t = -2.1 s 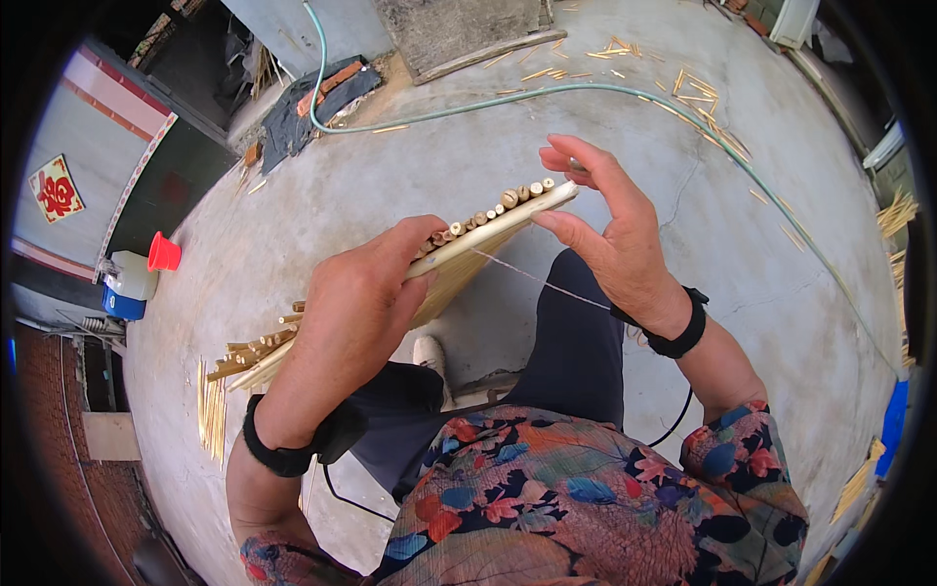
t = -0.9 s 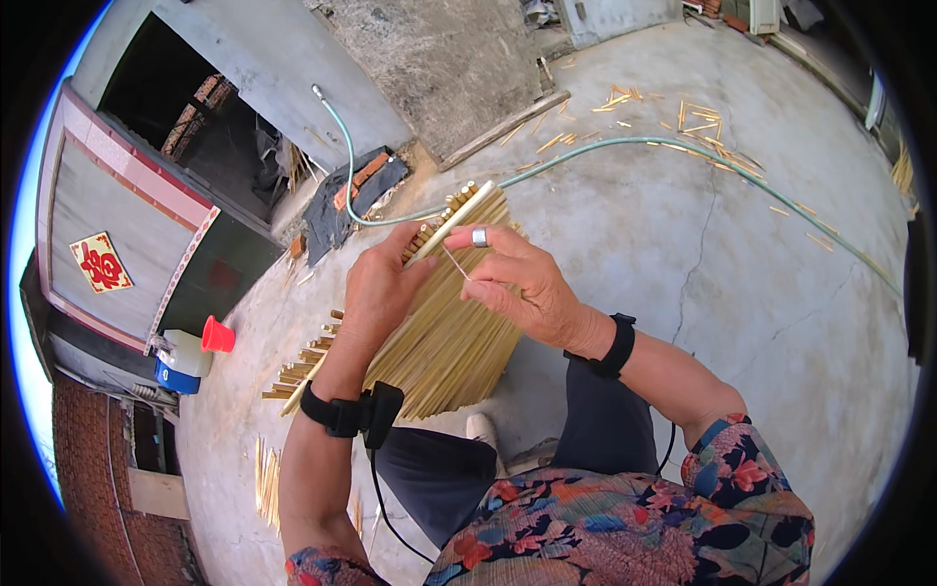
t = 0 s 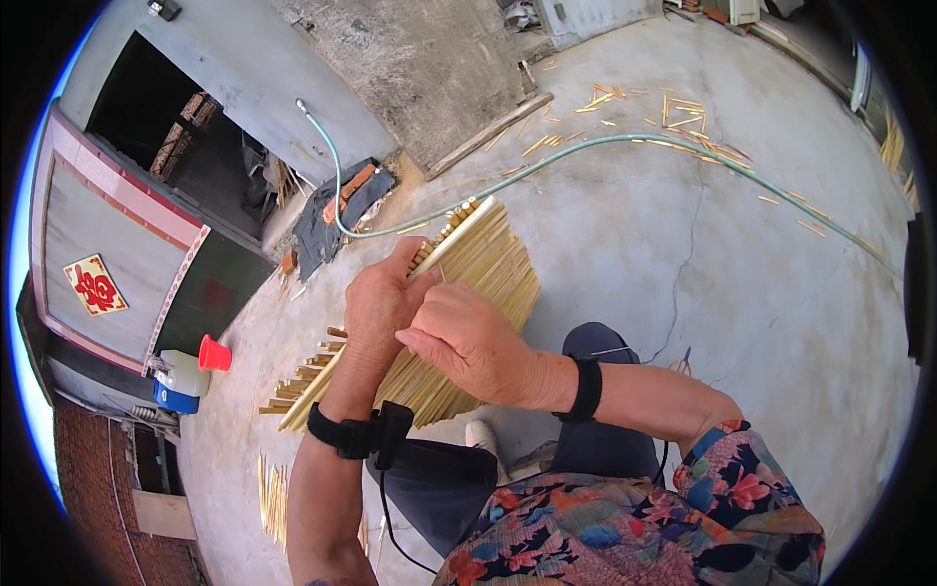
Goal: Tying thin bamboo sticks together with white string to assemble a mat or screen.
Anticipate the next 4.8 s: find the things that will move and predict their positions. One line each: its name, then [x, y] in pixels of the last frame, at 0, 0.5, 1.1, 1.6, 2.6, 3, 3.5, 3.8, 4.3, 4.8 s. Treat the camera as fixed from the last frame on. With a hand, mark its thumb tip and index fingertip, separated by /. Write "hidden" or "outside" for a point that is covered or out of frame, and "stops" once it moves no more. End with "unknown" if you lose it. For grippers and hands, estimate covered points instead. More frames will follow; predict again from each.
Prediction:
bamboo stick mat: [425, 366] [423, 310] [390, 315] [388, 326] [386, 325] [387, 322] [385, 322] [387, 322] [386, 326] [375, 331]
white string with needle: [442, 275] [546, 267] [582, 297] [576, 260] [590, 230] [595, 226] [595, 226] [601, 202] [511, 290] [483, 332]
left hand: [432, 263]/[415, 240] [388, 225]/[380, 204] [309, 233]/[310, 224] [334, 242]/[318, 223] [337, 243]/[322, 226] [337, 243]/[321, 224] [341, 242]/[324, 222] [344, 242]/[328, 223] [355, 250]/[338, 221] [350, 265]/[346, 251]
right hand: [403, 329]/[422, 328] [678, 324]/[670, 332] [790, 358]/[788, 366] [833, 341]/[833, 348] [860, 294]/[860, 302] [874, 294]/[871, 298] [873, 297]/[872, 300] [889, 270]/[886, 257] [816, 148]/[804, 111] [402, 252]/[397, 252]

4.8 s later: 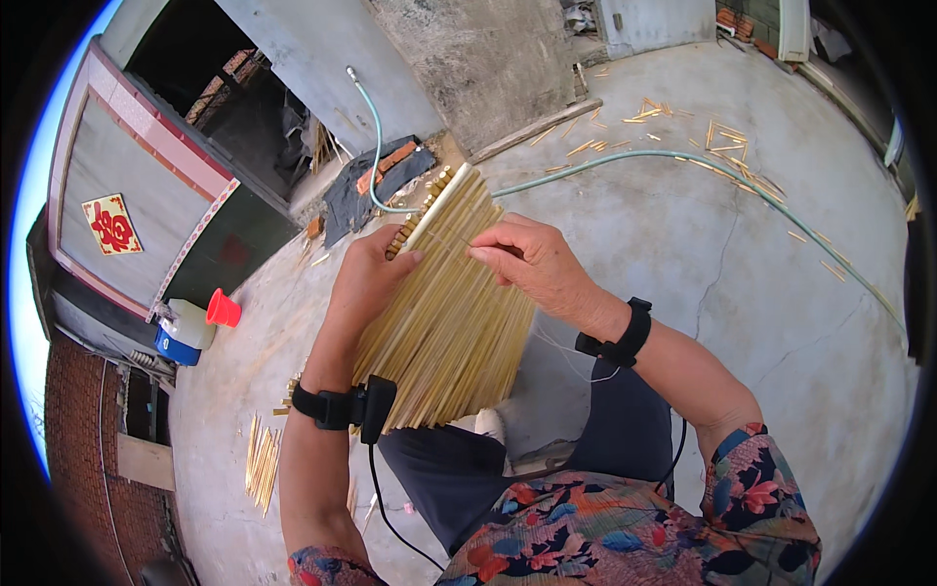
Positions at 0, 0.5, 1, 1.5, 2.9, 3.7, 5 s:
bamboo stick mat: [432, 322] [434, 315] [433, 312] [432, 312] [567, 323] [595, 317] [576, 313]
white string with needle: [549, 340] [431, 242] [536, 330] [428, 246] [596, 333] [611, 344] [609, 382]
left hand: [417, 252]/[411, 236] [421, 262]/[419, 239] [420, 262]/[418, 239] [423, 263]/[419, 242] [558, 338]/[563, 300] [576, 346]/[582, 308] [556, 339]/[563, 298]
right hand: [482, 251]/[474, 249] [463, 259]/[444, 236] [463, 263]/[440, 239] [465, 262]/[440, 242] [615, 349]/[599, 336] [631, 354]/[615, 345] [584, 319]/[575, 316]

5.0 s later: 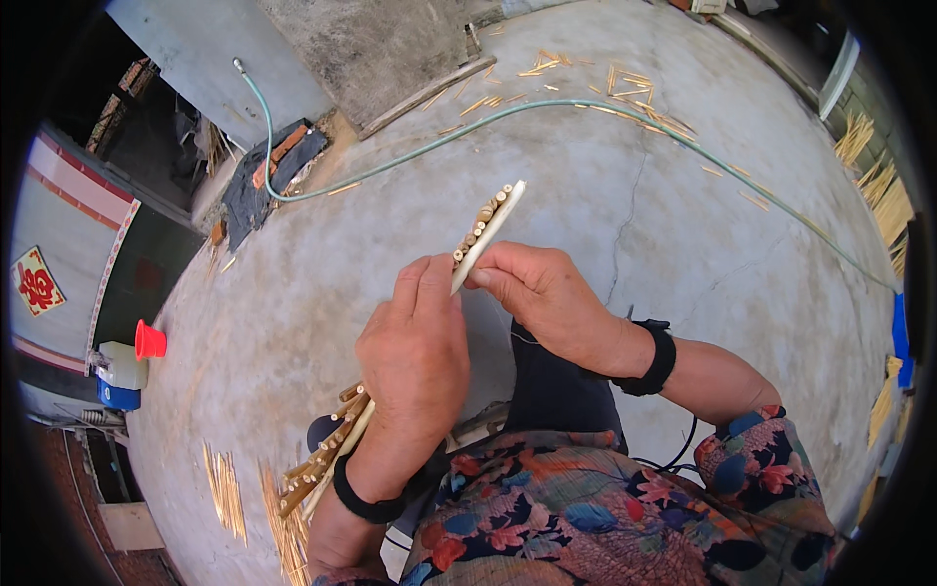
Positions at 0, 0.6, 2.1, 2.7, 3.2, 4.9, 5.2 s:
bamboo stick mat: [466, 267] [511, 318] [462, 369] [451, 366] [474, 347] [475, 356] [430, 406]
white string with needle: [520, 337] [551, 362] [587, 406] [597, 358] [578, 365] [500, 390] [420, 381]
left hand: [450, 299]/[447, 253] [499, 367]/[497, 316] [551, 403]/[556, 352] [560, 394]/[571, 343] [554, 386]/[561, 338] [448, 379]/[464, 350] [401, 416]/[408, 397]
right hand: [477, 272]/[469, 271] [585, 289]/[547, 328] [592, 373]/[571, 385] [596, 355]/[575, 373] [585, 356]/[567, 372] [623, 327]/[622, 311] [457, 339]/[467, 352]

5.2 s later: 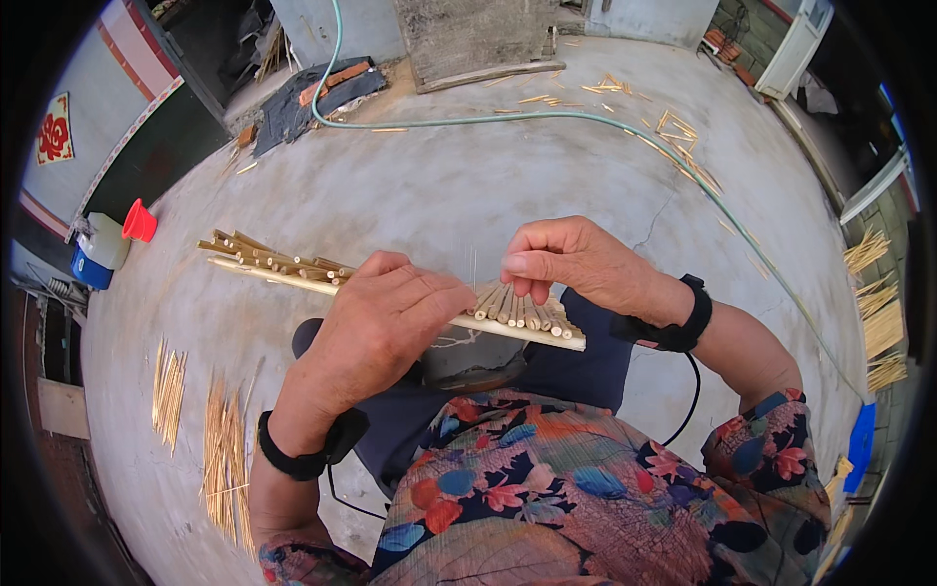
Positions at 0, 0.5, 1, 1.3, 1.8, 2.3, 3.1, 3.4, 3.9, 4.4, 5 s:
bamboo stick mat: [476, 308] [334, 306] [458, 306] [461, 316] [437, 310] [423, 297] [428, 319] [442, 316] [316, 273] [334, 274] [391, 319]
white string with needle: [474, 278] [458, 309] [470, 285] [497, 199] [579, 226] [468, 276] [446, 315] [448, 285] [527, 145] [501, 171] [499, 217]
left hand: [436, 316]/[461, 288] [438, 349]/[457, 322] [450, 346]/[466, 325] [431, 341]/[443, 312] [436, 328]/[443, 292] [426, 312]/[433, 284] [422, 342]/[429, 303] [423, 334]/[426, 298] [442, 312]/[448, 286] [462, 323]/[465, 293] [434, 384]/[443, 360]
right hand: [528, 243]/[526, 265] [451, 295]/[468, 320] [480, 224]/[482, 254] [542, 63]/[517, 80] [624, 42]/[619, 48] [471, 278]/[471, 281] [460, 313]/[456, 311] [450, 271]/[451, 275] [524, 5]/[526, 8] [474, 0]/[478, 4] [488, 53]/[480, 60]

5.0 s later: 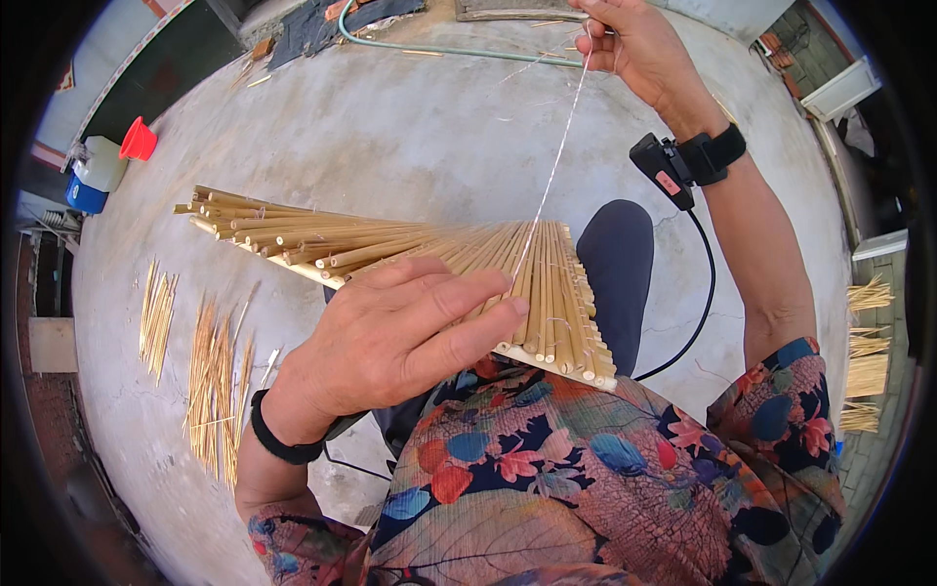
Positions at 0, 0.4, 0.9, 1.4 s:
bamboo stick mat: [439, 256] [436, 273] [399, 311] [391, 305]
white string with needle: [556, 161] [533, 245] [478, 281] [474, 268]
left hand: [476, 338]/[499, 314] [429, 367]/[443, 346] [414, 408]/[420, 397] [410, 420]/[417, 402]
right hand: outside [619, 73]/[600, 68] [513, 366]/[485, 361] [505, 361]/[499, 348]

